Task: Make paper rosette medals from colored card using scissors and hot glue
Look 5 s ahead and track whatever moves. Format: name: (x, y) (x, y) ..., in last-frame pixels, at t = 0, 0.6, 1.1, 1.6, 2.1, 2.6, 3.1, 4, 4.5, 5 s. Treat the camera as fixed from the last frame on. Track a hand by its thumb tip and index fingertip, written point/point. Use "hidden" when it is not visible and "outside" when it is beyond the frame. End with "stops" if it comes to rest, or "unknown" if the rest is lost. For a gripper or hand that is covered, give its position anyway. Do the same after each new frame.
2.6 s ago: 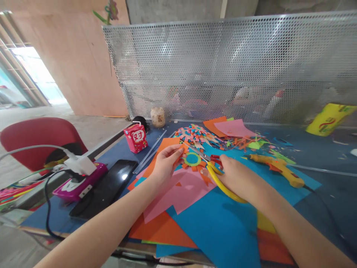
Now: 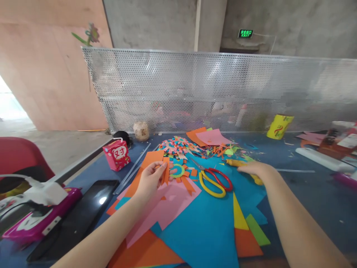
yellow hot glue gun: (227, 163) (201, 152) (190, 159) (191, 158) (192, 158) (192, 158) (194, 158) (195, 157) (227, 149) (237, 162)
orange paper ribbon tail: (165, 170) (170, 177) (170, 177) (170, 177) (170, 177) (170, 176) (167, 175) (169, 176) (165, 172) (163, 170)
left hand: (171, 164)/(164, 165) (175, 167)/(169, 174) (174, 167)/(168, 172) (174, 167)/(168, 172) (174, 167)/(169, 172) (175, 166)/(169, 171) (172, 165)/(166, 171) (173, 166)/(169, 171) (168, 162)/(164, 167) (164, 161)/(160, 164)

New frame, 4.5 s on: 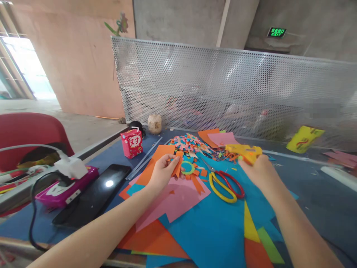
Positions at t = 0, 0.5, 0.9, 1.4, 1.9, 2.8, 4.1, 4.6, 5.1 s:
yellow hot glue gun: (246, 153) (253, 168) (263, 177) stops
paper rosette with blue and green center: (187, 167) (187, 167) (184, 166) (180, 163) (192, 142) (200, 151) (202, 152) (201, 153) (199, 153)
orange paper ribbon tail: (178, 165) (175, 163) (175, 164) (178, 166) (175, 162) (185, 177) stops
left hand: (182, 156)/(177, 161) (178, 155)/(174, 158) (176, 158)/(173, 159) (181, 159)/(178, 162) (177, 156)/(176, 158) (188, 166)/(188, 165) (188, 166)/(189, 170) (188, 164)/(189, 159) (188, 164)/(188, 159)
right hand: (239, 159)/(251, 159) (250, 160)/(255, 163) (196, 167)/(194, 166) (190, 160)/(194, 156) (206, 150)/(209, 147) (202, 155)/(206, 151) stops

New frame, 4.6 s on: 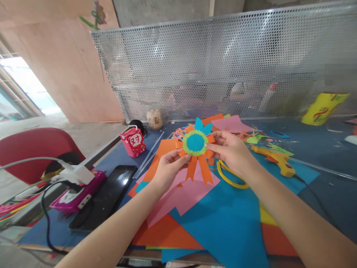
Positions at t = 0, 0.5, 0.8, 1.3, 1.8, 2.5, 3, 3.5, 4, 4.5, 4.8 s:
paper rosette with blue and green center: (195, 143) (195, 143) (194, 143) (195, 143) (197, 141) (197, 140) (197, 140) (195, 142) (188, 158) (187, 162) (186, 163)
orange paper ribbon tail: (191, 170) (189, 171) (190, 170) (190, 170) (190, 165) (191, 167) (188, 167) (187, 164) (193, 136) (190, 138) (190, 140)
left hand: (191, 156)/(191, 151) (191, 156)/(191, 151) (190, 156)/(190, 153) (190, 156)/(190, 152) (189, 153)/(185, 144) (188, 154)/(185, 145) (189, 154)/(186, 145) (188, 155)/(184, 140) (179, 148)/(181, 139) (185, 153)/(181, 141) (185, 154)/(182, 143)
right hand: (206, 144)/(211, 137) (205, 144)/(208, 137) (205, 145)/(208, 137) (205, 145)/(208, 137) (207, 142)/(210, 135) (208, 142)/(211, 135) (207, 144)/(210, 136) (207, 144)/(208, 136) (201, 171)/(195, 173) (198, 172)/(195, 173) (197, 173)/(194, 172)

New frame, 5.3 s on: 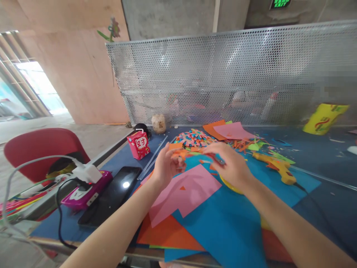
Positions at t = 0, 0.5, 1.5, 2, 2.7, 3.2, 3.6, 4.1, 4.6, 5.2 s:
paper rosette with blue and green center: (190, 151) (198, 149) (214, 140) (215, 134) (206, 194) (208, 196) stops
orange paper ribbon tail: (193, 158) (193, 171) (213, 160) (209, 153) (204, 177) (200, 178) stops
left hand: (173, 143)/(184, 150) (187, 153)/(187, 151) (188, 177)/(188, 157) (182, 170)/(181, 155) (186, 168)/(178, 154) (174, 164)/(177, 152) (176, 163)/(177, 147) (183, 166)/(184, 157) (180, 163)/(183, 154) (185, 193)/(192, 181)
right hand: (210, 155)/(205, 153) (208, 152)/(209, 148) (222, 144)/(224, 145) (225, 140)/(226, 136) (223, 199)/(215, 198) (216, 167)/(208, 159) (220, 162)/(212, 155) (221, 173)/(212, 168) (222, 171)/(217, 168) (216, 173)/(213, 170)

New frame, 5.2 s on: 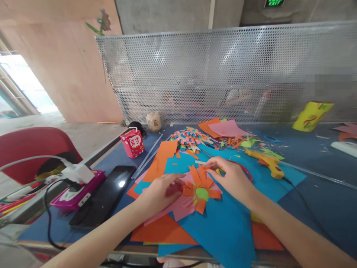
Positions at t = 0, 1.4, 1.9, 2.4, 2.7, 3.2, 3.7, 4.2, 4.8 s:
left hand: (179, 191)/(186, 179) (175, 162)/(174, 146) (201, 155)/(199, 142) (203, 158)/(210, 147) (202, 154)/(188, 134) (194, 149)/(190, 137) (192, 148)/(192, 141) (188, 147)/(189, 143) (190, 147)/(191, 143)
right hand: (209, 170)/(206, 167) (195, 163)/(195, 161) (199, 161)/(199, 157) (207, 154)/(207, 149) (210, 150)/(211, 146) (229, 128)/(230, 127) (248, 148)/(233, 138) (233, 135)/(234, 136) (236, 121)/(237, 110)

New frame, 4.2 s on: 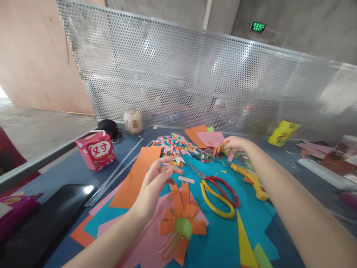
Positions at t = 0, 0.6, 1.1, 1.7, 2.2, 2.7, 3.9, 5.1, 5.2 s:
paper rosette with blue and green center: (184, 227) (184, 227) (184, 227) (184, 227) (184, 227) (184, 227) (181, 196) (184, 180) (184, 181)
orange paper ribbon tail: (176, 199) (176, 199) (176, 199) (176, 199) (176, 199) hidden hidden (181, 213) (179, 213)
left hand: (172, 168)/(174, 160) (175, 167)/(177, 161) (172, 168)/(173, 164) (172, 170)/(175, 166) (168, 165)/(169, 165) (191, 203)/(192, 184) (176, 183)/(176, 175) (179, 186)/(171, 170) (178, 186)/(171, 171)
right hand: (220, 147)/(221, 148) (225, 133)/(225, 121) (203, 157)/(205, 157) (218, 132)/(221, 138) (214, 172)/(210, 169) (206, 167)/(208, 189) (212, 198)/(191, 186) (197, 183)/(196, 182) (194, 189)/(193, 179)

